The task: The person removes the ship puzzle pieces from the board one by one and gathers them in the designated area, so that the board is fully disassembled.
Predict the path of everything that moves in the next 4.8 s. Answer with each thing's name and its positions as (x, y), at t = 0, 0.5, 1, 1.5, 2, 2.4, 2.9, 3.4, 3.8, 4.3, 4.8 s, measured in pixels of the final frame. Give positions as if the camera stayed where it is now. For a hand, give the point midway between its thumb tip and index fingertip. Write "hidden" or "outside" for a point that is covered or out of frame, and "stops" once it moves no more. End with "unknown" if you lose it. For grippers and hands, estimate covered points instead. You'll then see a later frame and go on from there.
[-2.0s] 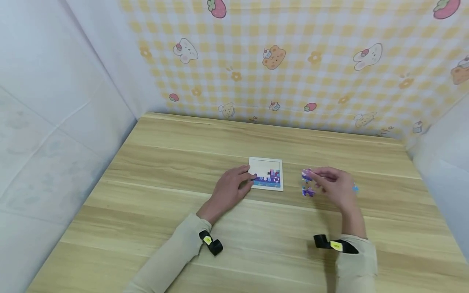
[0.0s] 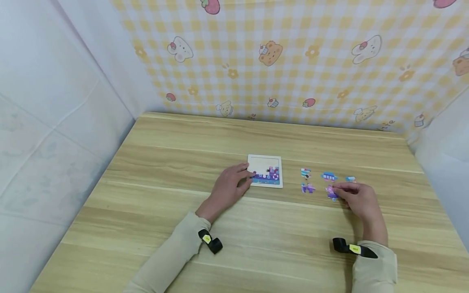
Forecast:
purple puzzle piece with black-nosed character: (273, 170) (273, 170) (273, 170) (273, 170) (272, 174) (273, 173) (274, 173) (275, 172) (275, 171) (276, 168) (325, 175)
right hand: (332, 189) (334, 187) (332, 181) (285, 167) (270, 174) (269, 175) (270, 173) (271, 171) (271, 170) (276, 167) (323, 176)

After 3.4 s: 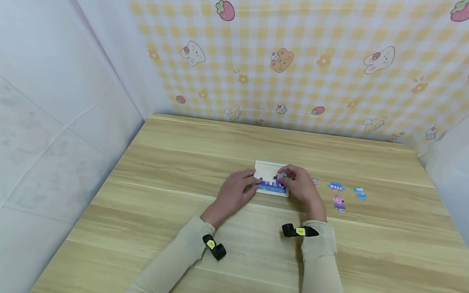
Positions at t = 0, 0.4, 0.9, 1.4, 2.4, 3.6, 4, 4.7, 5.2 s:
purple puzzle piece with black-nosed character: (281, 177) (281, 176) (283, 173) (331, 183) (361, 208) stops
right hand: (277, 176) (277, 175) (282, 172) (329, 184) (366, 206) (368, 204) (369, 198) (271, 172) (257, 178)

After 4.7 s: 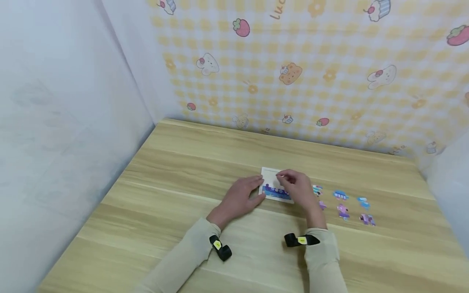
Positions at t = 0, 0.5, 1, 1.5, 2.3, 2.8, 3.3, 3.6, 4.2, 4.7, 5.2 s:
blue corner puzzle piece with ship tip: (266, 190) (265, 189) (266, 188) (266, 187) (266, 187) (267, 187) (271, 184) (283, 189) (319, 216) stops
right hand: (278, 178) (264, 183) (264, 187) (265, 187) (266, 185) (265, 184) (271, 180) (283, 185) (318, 214) stops

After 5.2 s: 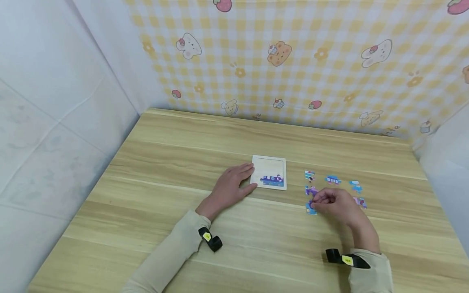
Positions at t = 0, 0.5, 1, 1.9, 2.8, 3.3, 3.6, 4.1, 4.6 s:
right hand: (311, 205) (312, 205) (310, 203) (265, 177) (263, 182) (263, 181) (264, 180) (268, 179) (268, 179)

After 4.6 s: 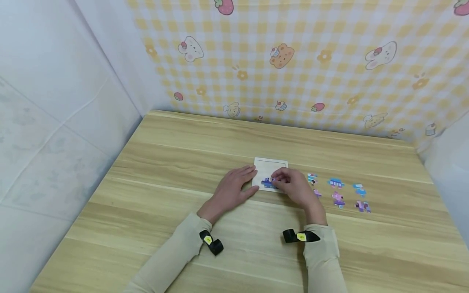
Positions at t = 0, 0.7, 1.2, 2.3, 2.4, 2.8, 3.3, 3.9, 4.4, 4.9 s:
ship hull puzzle piece with portholes: (269, 182) (269, 183) (276, 180) (343, 213) (344, 215) stops
right hand: (270, 181) (271, 181) (278, 179) (348, 213) stops

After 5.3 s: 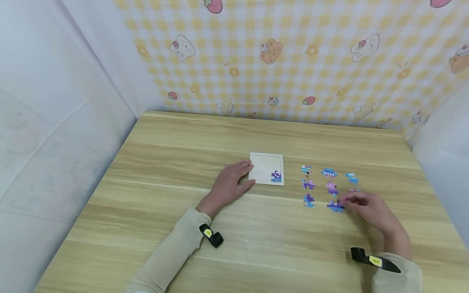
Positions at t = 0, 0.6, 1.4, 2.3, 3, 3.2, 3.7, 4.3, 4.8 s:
corner puzzle piece with life ring: (276, 177) (276, 177) (276, 177) (276, 177) (275, 176) (275, 176) (274, 175) (273, 175) (298, 179)
right hand: (340, 202) (323, 187) (275, 175) (273, 178) (273, 175) (273, 175) (274, 174) (274, 174) (299, 177)

